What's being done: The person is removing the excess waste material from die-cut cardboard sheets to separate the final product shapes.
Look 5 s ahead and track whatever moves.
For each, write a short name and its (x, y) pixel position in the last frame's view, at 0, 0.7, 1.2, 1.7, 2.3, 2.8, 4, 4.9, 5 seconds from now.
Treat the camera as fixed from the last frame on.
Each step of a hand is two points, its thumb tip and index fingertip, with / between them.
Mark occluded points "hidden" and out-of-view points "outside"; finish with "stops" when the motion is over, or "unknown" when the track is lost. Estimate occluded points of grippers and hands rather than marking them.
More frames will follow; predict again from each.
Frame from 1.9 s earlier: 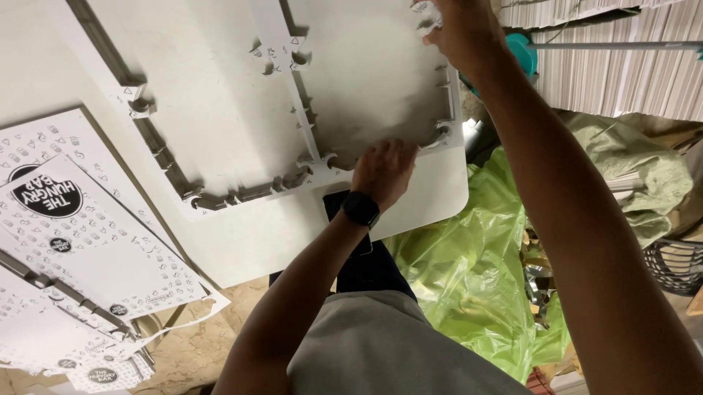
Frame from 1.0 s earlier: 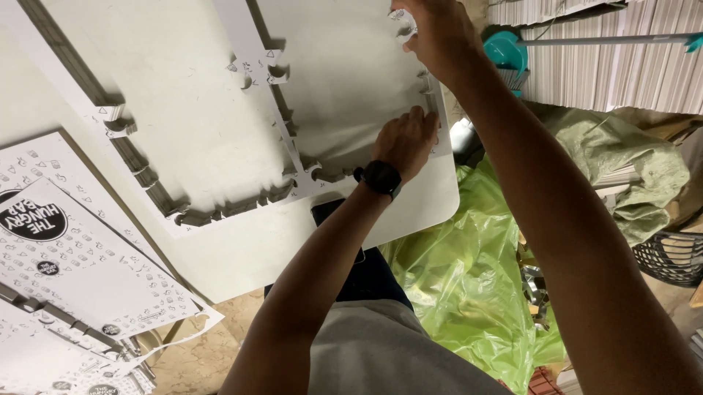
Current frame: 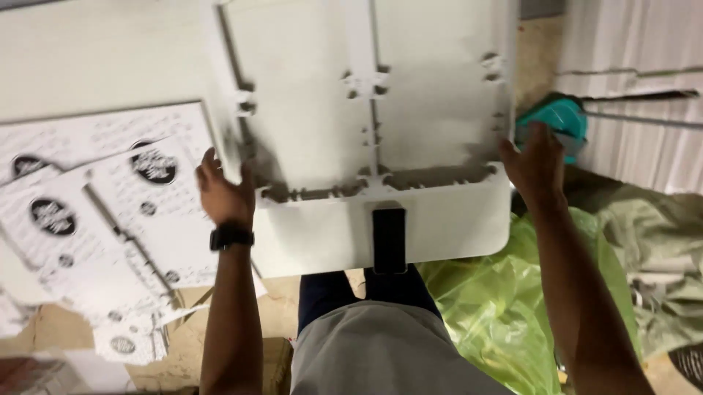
single white cardboard waste frame: (123, 236) (123, 236) (149, 239) (129, 242) (102, 242) (68, 263) (307, 178) (353, 96) (353, 95)
left hand: (249, 168)/(214, 150) (245, 195)/(228, 179) (101, 315)/(93, 315) (119, 323)/(127, 314) (31, 316)/(46, 309) outside outside (236, 199)/(233, 178) (230, 206)/(229, 177)
right hand: (506, 140)/(529, 125) (520, 135)/(536, 139) (248, 275)/(267, 255) (244, 283)/(264, 265) (238, 263)/(246, 261) (201, 277)/(207, 263) (685, 112)/outside (517, 142)/(522, 151) (520, 147)/(518, 134)

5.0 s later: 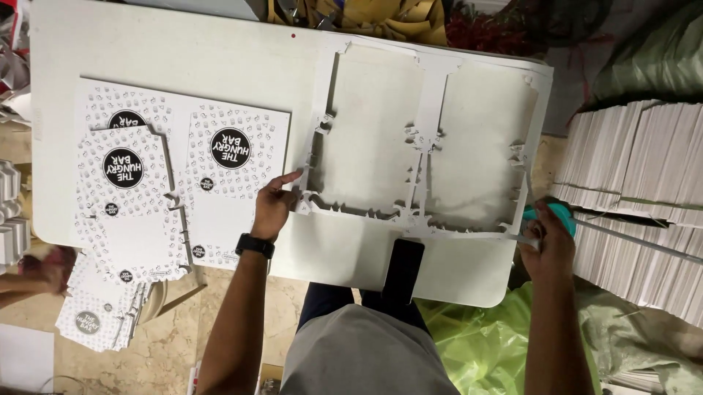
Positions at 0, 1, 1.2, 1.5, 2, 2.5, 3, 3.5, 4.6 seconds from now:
left hand: (293, 197)/(300, 173) (300, 190)/(307, 167) (303, 191)/(312, 166) (304, 191)/(310, 167) (303, 190)/(310, 169) (302, 190)/(310, 167) (305, 188)/(311, 166) (306, 187)/(312, 165) (325, 141)/(327, 113)
right hand: (540, 210)/(539, 201) (551, 191)/(558, 167) (558, 183)/(563, 161) (534, 197)/(538, 181) (543, 201)/(548, 189) (540, 174)/(544, 151) (534, 209)/(533, 194) (556, 205)/(560, 193) (518, 219)/(522, 202)

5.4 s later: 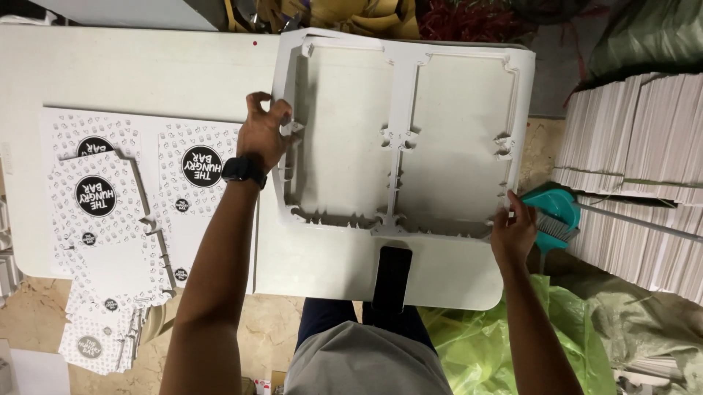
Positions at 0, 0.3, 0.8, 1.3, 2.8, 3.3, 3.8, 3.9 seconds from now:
stack of white cardboard waste frames: (399, 138) (400, 139) (398, 139) (401, 137) (397, 117) stops
bunch of printed die-cut box blanks: (107, 233) (107, 233) (107, 233) (107, 233) (107, 233) (107, 233) (105, 234) (23, 277)
left hand: (296, 139)/(286, 119) (296, 153)/(298, 123) (289, 147)/(296, 125) (290, 145)/(297, 123) (296, 154)/(297, 115) (180, 287)/(163, 296) (109, 286)/(142, 287) (31, 313)/(48, 343)
right hand: (505, 211)/(510, 193) (508, 212)/(510, 195) (503, 163)/(501, 136) stops

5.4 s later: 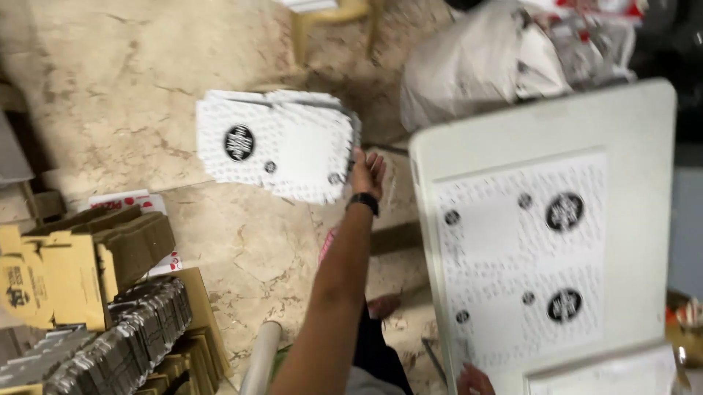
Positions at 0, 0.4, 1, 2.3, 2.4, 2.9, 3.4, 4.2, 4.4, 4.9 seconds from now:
bunch of printed die-cut box blanks: (279, 148) (294, 139) stops
stack of rectangular printed cardboard sheets: (522, 261) (524, 265) (483, 242) (477, 238) (475, 236) (485, 233) (468, 237) (506, 248) (512, 255) (503, 248)
left hand: (353, 149)/(366, 155) (440, 196)/(444, 173) (433, 266)/(408, 251) (438, 320)/(422, 321) (439, 322)/(427, 324) (431, 320)/(416, 318) (446, 350)/(447, 337) (442, 358)/(495, 345) (447, 372)/(495, 344) (445, 364)/(495, 343)

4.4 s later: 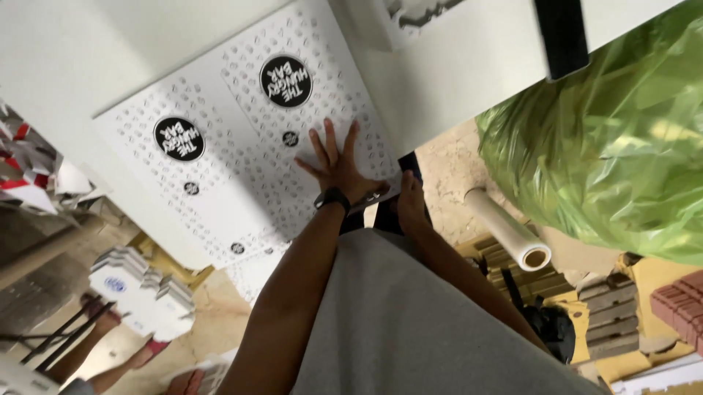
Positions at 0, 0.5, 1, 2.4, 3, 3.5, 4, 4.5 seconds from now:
stack of rectangular printed cardboard sheets: (247, 145) (250, 142) (241, 144) (236, 130) (250, 139) (235, 130) (246, 142) (242, 146)
left hand: (389, 186)/(353, 123) (385, 182)/(353, 122) (270, 133)/(222, 129) (310, 49)/(240, 40) (353, 98)/(280, 53) (350, 89)/(286, 58) (372, 143)/(322, 77) (349, 127)/(309, 91)
right hand: (408, 171)/(394, 187) (407, 157)/(410, 168) (330, 60)/(352, 49) (318, 66)/(332, 62) (338, 29)/(353, 75) (369, 31)/(379, 77) (347, 45)/(340, 67) (360, 87)/(358, 102)

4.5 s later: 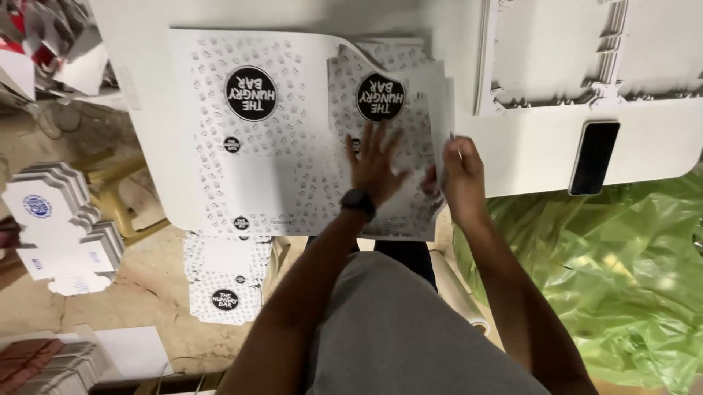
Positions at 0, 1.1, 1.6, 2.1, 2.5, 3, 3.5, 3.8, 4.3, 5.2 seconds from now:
left hand: (406, 164)/(395, 120) (324, 93)/(323, 78) (328, 70)/(320, 46) (317, 94)/(323, 82) (329, 71)/(318, 47) (326, 66)/(322, 42) (329, 113)/(323, 112) (321, 105)/(319, 107) (297, 176)/(294, 172) (307, 190)/(298, 192)
right hand: (453, 140)/(441, 151) (343, 97)/(349, 129) (341, 94)/(347, 126) (346, 96)/(345, 124) (344, 90)/(346, 123) (345, 95)/(347, 125) (337, 131)/(344, 153) (333, 150)/(343, 164) (335, 147)/(347, 160) (325, 180)/(341, 184)

